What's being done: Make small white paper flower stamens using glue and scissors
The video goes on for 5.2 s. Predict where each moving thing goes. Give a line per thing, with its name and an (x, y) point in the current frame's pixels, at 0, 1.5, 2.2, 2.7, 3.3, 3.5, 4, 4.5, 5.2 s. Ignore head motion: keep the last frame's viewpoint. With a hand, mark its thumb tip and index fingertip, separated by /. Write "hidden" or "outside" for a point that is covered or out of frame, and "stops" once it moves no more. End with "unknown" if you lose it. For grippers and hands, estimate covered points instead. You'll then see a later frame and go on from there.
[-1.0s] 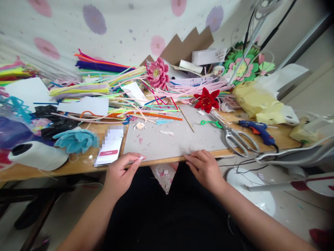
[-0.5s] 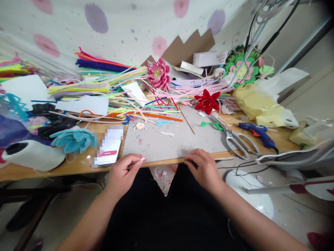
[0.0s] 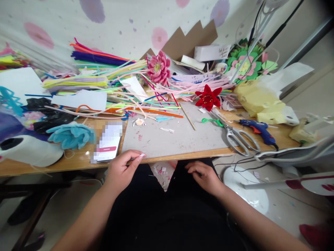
small white paper strip: (142, 155) (142, 155) (136, 154) (137, 155) (150, 144) (158, 127) (165, 134) (165, 133) (159, 127)
left hand: (141, 157)/(144, 157) (140, 157)/(141, 159) (135, 155)/(138, 157) (136, 156)/(139, 158) (149, 145)/(150, 151) (156, 128)/(156, 134) (162, 135)/(166, 131) (161, 133)/(165, 135) (157, 127)/(159, 130)
right hand: (194, 169)/(188, 171) (170, 180)/(171, 181) (193, 179)/(189, 181) (193, 144)/(198, 150) (191, 131)/(190, 135) (175, 130)/(171, 129) (175, 132)/(174, 134) (193, 158)/(196, 155) (184, 161)/(189, 153)

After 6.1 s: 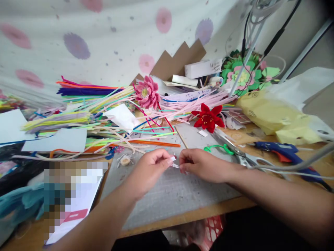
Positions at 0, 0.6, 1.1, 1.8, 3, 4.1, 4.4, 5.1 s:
small white paper strip: (173, 159) (171, 160) (173, 162) (175, 164) (169, 160) (175, 166) (174, 165) (171, 162)
thin white stamen stem: (175, 166) (175, 164) (175, 165) (177, 165) (173, 170) (174, 163) (174, 161) (168, 161)
thin white stamen stem: hidden hidden hidden hidden (180, 165) (182, 173) (185, 172) hidden
left hand: (174, 158)/(172, 167) (171, 161)/(173, 166) (173, 163)/(175, 166) (175, 165)/(177, 170) (170, 161)/(170, 166) (175, 168)/(176, 170) (174, 166)/(173, 171) (172, 164)/(170, 169)
right hand: (181, 167)/(183, 169) (175, 169)/(175, 162) (174, 170)/(174, 161) (178, 170)/(176, 160) (187, 169)/(178, 161) (179, 170)/(180, 174) (183, 168)/(184, 172) (178, 169)/(179, 172)

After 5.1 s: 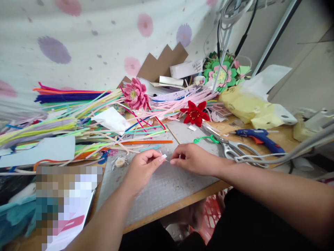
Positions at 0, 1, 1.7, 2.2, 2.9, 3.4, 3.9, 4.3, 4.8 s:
small white paper strip: (164, 156) (162, 152) (167, 160) (155, 152) (153, 153) (155, 153) (156, 153) (157, 153) (159, 154)
thin white stamen stem: (162, 155) (163, 159) (166, 161) (156, 159) (153, 157) (155, 158) (157, 159) (157, 159) (160, 161)
blue hot glue gun: (258, 136) (261, 134) (239, 108) (202, 151) (198, 156) (199, 156) (200, 159) (204, 153) (204, 161)
left hand: (165, 158)/(164, 163) (163, 153)/(163, 159) (168, 161)/(169, 166) (155, 154)/(156, 162) (153, 155)/(157, 158) (154, 154)/(156, 160) (155, 155)/(158, 160) (156, 154)/(158, 161) (159, 155)/(161, 162)
right hand: (171, 162)/(172, 164) (264, 135)/(277, 139) (225, 128)/(227, 123) (190, 161)/(197, 164) (189, 160)/(198, 165) (193, 161)/(199, 165) (197, 165)/(199, 167) (200, 158)/(204, 161) (200, 167)/(204, 170)

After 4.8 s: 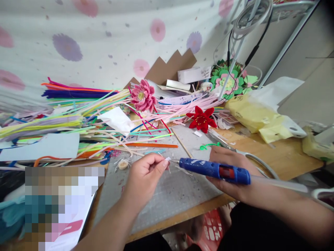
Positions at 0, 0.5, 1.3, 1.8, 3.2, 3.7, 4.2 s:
small white paper strip: (168, 159) (167, 160) (168, 160) (180, 177) (166, 160) (165, 159) (169, 168)
thin white stamen stem: (168, 166) (168, 167) (170, 166) (179, 173) (173, 168) (171, 163) (172, 175)
blue hot glue gun: (216, 170) (214, 170) (265, 141) (264, 147) stops
left hand: (167, 160)/(168, 167) (167, 160)/(168, 168) (168, 162)/(169, 165) (179, 175)/(184, 180) (165, 161)/(169, 167) (165, 162)/(169, 168) (168, 169)/(170, 177)
right hand: (211, 176)/(216, 179) (214, 177)/(215, 179) (263, 144)/(281, 150) (174, 162)/(172, 164) (170, 161)/(173, 164) (173, 157)/(175, 160) (168, 165)/(172, 167)

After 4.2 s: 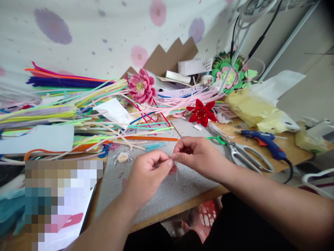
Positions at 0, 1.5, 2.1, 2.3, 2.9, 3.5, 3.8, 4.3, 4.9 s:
small white paper strip: (173, 160) (176, 162) (174, 161) (173, 161) (174, 162) (173, 175) (170, 171) (170, 170) (171, 168)
thin white stamen stem: (176, 167) (179, 171) (176, 168) (177, 167) (174, 158) stops
right hand: (172, 157)/(176, 159) (175, 163)/(177, 161) (173, 164)/(174, 162) (173, 163)/(175, 162) (178, 160)/(175, 163) (177, 160)/(176, 165) (177, 160)/(174, 163) (177, 165)/(174, 166) (176, 159)/(174, 163)

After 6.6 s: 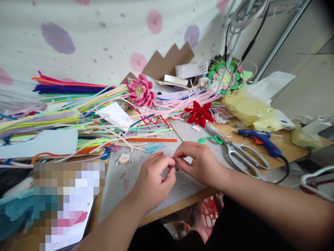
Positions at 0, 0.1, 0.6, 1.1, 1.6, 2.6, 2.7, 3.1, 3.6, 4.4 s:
small white paper strip: (175, 165) (173, 162) (172, 160) (173, 159) (169, 152) (159, 153) (159, 154) (160, 153) (161, 157) (161, 156)
thin white stamen stem: (171, 157) (171, 157) (172, 158) (166, 161) (161, 154) (152, 160) (151, 160) (152, 162) (155, 160) (152, 162)
blue hot glue gun: (260, 139) (260, 139) (260, 139) (260, 139) (261, 134) (206, 176) (204, 179) (205, 180) (209, 183) (209, 182)
left hand: (170, 166)/(174, 170) (169, 164)/(173, 168) (170, 163)/(172, 165) (171, 157)/(170, 161) (167, 153)/(165, 155) (154, 155)/(157, 160) (153, 155)/(157, 160) (156, 160)/(159, 164) stops
right hand: (177, 159)/(174, 164) (177, 157)/(174, 162) (174, 158)/(174, 162) (199, 140)/(196, 140) (264, 141)/(268, 144) (205, 182)/(196, 176) (203, 184)/(193, 176) (202, 182)/(194, 175) (204, 188)/(199, 180) (205, 186)/(201, 179)

